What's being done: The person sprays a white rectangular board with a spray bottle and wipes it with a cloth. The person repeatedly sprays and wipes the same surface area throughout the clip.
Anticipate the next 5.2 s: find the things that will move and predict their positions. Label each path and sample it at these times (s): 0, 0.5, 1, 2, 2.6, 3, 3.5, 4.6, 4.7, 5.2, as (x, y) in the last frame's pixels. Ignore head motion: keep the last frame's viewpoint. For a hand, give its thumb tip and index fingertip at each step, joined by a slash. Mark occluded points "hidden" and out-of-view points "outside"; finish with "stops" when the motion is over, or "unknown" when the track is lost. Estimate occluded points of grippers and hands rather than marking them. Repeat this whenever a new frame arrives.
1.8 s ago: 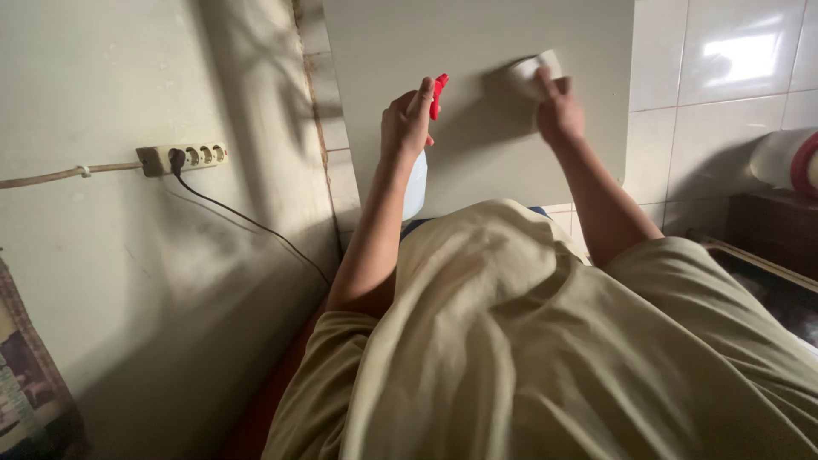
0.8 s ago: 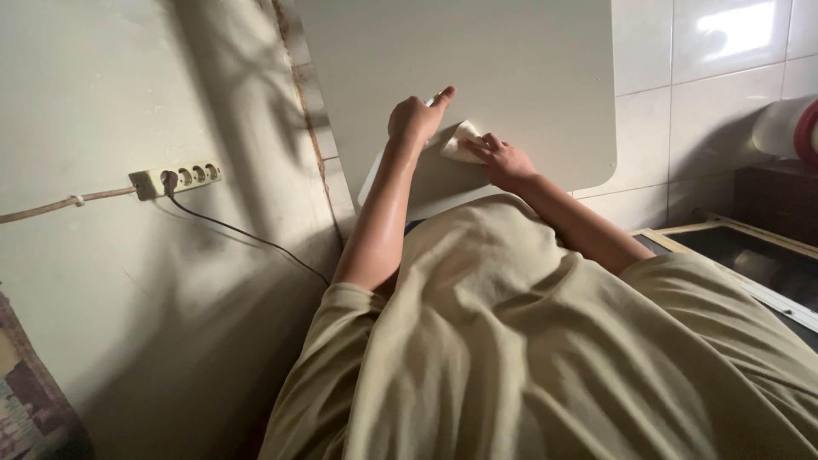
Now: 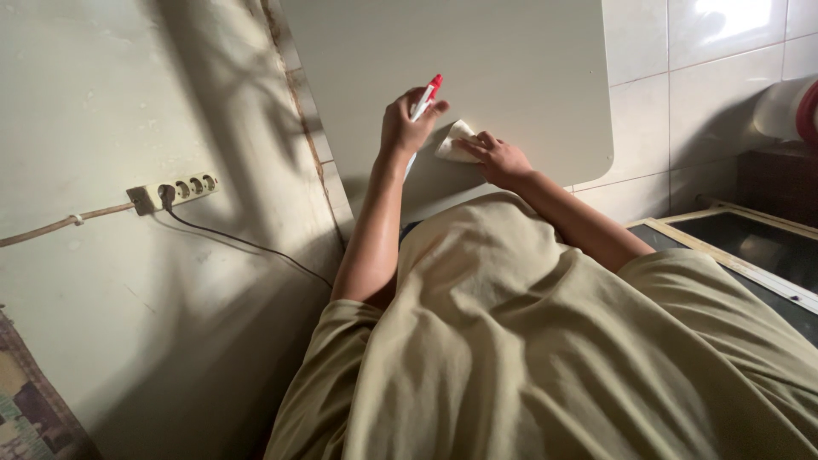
white spray bottle with red trigger: (413, 134) (392, 156) (396, 154) (403, 148) (405, 143) (409, 150) (405, 149) (396, 156) stops
folded white cloth: (458, 143) (457, 142) (493, 101) (486, 94) (471, 172) (509, 64) (479, 145) (492, 87) (505, 63) (461, 166)
left hand: (450, 105)/(434, 96) (446, 91)/(432, 122) (437, 89)/(433, 129) (389, 80)/(415, 91) (415, 104)/(416, 98) (414, 120)/(418, 108) (408, 113)/(412, 105) (401, 123)/(400, 110) stops
right hand: (473, 162)/(455, 142) (481, 165)/(459, 141) (505, 127)/(494, 95) (491, 106)/(483, 95) (481, 188)/(467, 169) (513, 92)/(507, 55) (504, 161)/(478, 145) (513, 102)/(493, 84) (523, 80)/(508, 52) (480, 175)/(456, 158)

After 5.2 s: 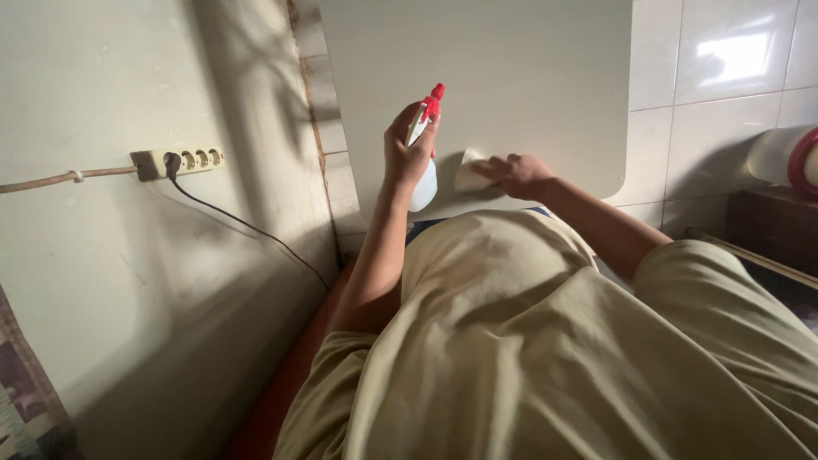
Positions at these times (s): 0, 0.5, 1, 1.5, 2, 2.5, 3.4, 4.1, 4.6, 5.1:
white spray bottle with red trigger: (426, 152) (426, 151) (426, 151) (428, 153) (426, 156) (439, 139) (431, 140) (430, 170) (432, 173) (424, 173)
folded white cloth: (474, 171) (519, 84) (501, 147) (477, 158) (541, 92) (541, 95) (505, 185) (563, 81) stops
left hand: (435, 115)/(436, 106) (438, 114)/(432, 94) (438, 111)/(435, 100) (446, 115)/(440, 109) (438, 107)/(442, 107) (466, 109)/(446, 95) (463, 135)/(434, 107) (470, 147)/(443, 145) (471, 157)/(448, 142) (463, 166)/(447, 154)
right hand: (491, 183)/(471, 163) (518, 103)/(532, 87) (513, 162)/(513, 145) (485, 176)/(476, 150) (550, 113)/(553, 82) (548, 116)/(553, 84) (515, 190)/(495, 178) (568, 108)/(578, 73) stops

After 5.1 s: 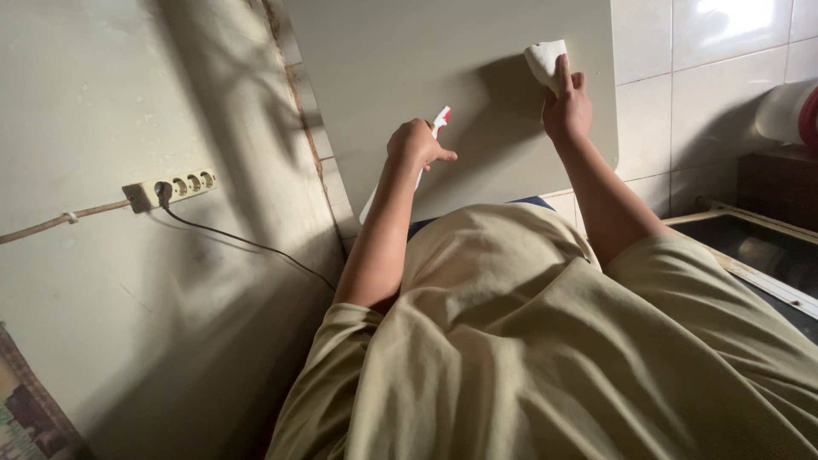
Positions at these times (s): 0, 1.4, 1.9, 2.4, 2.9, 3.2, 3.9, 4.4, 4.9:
white spray bottle with red trigger: (412, 172) (428, 161) (420, 155) (417, 161) (420, 174) (421, 179) (413, 171) (409, 161) (410, 161)
folded white cloth: (546, 63) (543, 46) (445, 155) (496, 114) (511, 77) (504, 26) (486, 75) (436, 171) (512, 51)
left hand: (450, 161)/(433, 151) (456, 133)/(440, 137) (447, 122)/(426, 117) (448, 129)/(423, 126) (453, 144)/(430, 140) (457, 160)/(434, 152) (445, 136)/(429, 122) (437, 121)/(418, 110) (439, 121)/(416, 103)
right hand: (552, 90)/(562, 54) (532, 74)/(559, 39) (442, 168)/(443, 152) (515, 130)/(499, 105) (528, 90)/(515, 70) (511, 58)/(516, 14) (496, 82)/(485, 82) (445, 174)/(432, 165) (527, 75)/(525, 50)

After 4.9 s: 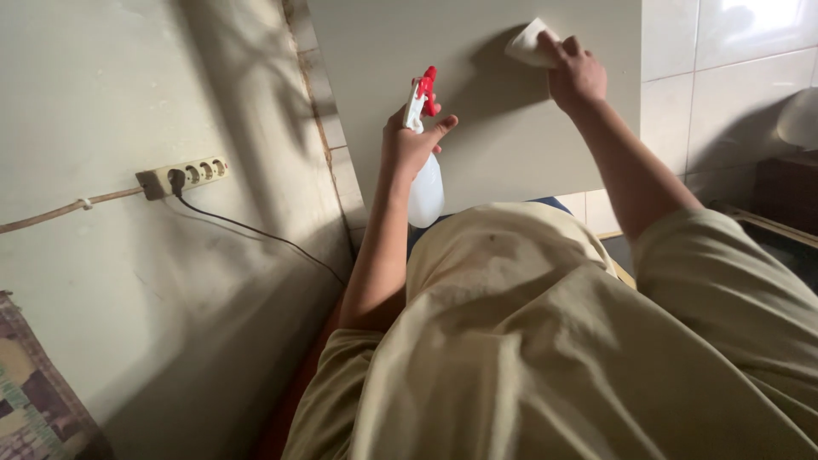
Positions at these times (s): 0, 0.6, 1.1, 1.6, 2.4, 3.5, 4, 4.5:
white spray bottle with red trigger: (424, 156) (427, 154) (429, 157) (427, 157) (423, 161) (412, 171) (414, 183) (415, 187)
folded white cloth: (533, 45) (476, 168) (505, 67) (509, 141) (546, 158) (536, 79) (558, 51) (557, 51)
left hand: (457, 117)/(434, 96) (459, 115)/(436, 97) (461, 120)/(441, 115) (460, 120)/(438, 105) (456, 124)/(432, 104) (438, 134)/(419, 115) (440, 146)/(422, 156) (445, 159)/(423, 155)
right hand: (547, 71)/(546, 44) (497, 168)/(473, 160) (510, 70)/(516, 81) (522, 161)/(526, 142) (566, 173)/(564, 151) (558, 102)/(539, 78) (569, 78)/(568, 40) (569, 81)/(569, 43)

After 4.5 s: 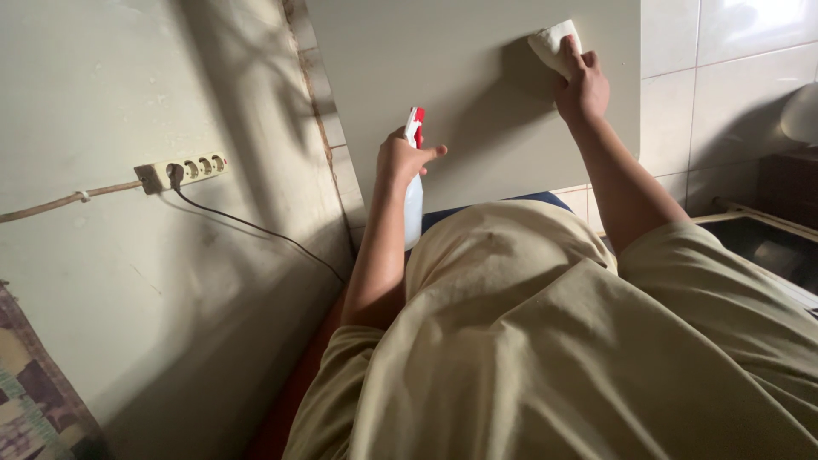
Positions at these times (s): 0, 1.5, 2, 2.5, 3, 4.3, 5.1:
folded white cloth: (555, 45) (432, 183) (465, 82) (494, 128) (466, 158) (506, 73) (435, 185)
left hand: (443, 153)/(421, 149) (426, 132)/(409, 136) (428, 131)/(407, 119) (436, 134)/(420, 131) (437, 135)/(422, 128) (428, 137)/(407, 116) (419, 137)/(400, 125)
right hand: (567, 74)/(566, 36) (455, 180)/(425, 192) (480, 107)/(466, 75) (515, 139)/(502, 121) (497, 172)/(464, 157) (521, 96)/(512, 64) (470, 177)/(438, 189)

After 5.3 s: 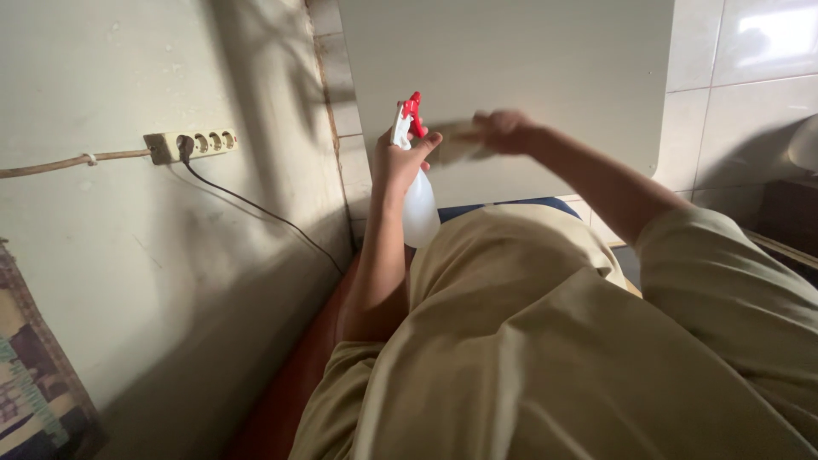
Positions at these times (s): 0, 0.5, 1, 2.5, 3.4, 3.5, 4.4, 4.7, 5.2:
folded white cloth: (459, 141) (453, 105) (447, 61) (435, 173) (512, 152) (548, 103) (554, 82) (504, 153) (580, 43)
right hand: (479, 148)/(459, 137) (428, 179)/(423, 170) (467, 76)/(448, 53) (459, 178)/(426, 178) (534, 158)/(531, 133) (557, 120)/(562, 99) (561, 104)/(576, 50) (517, 161)/(496, 145) (587, 69)/(590, 23)

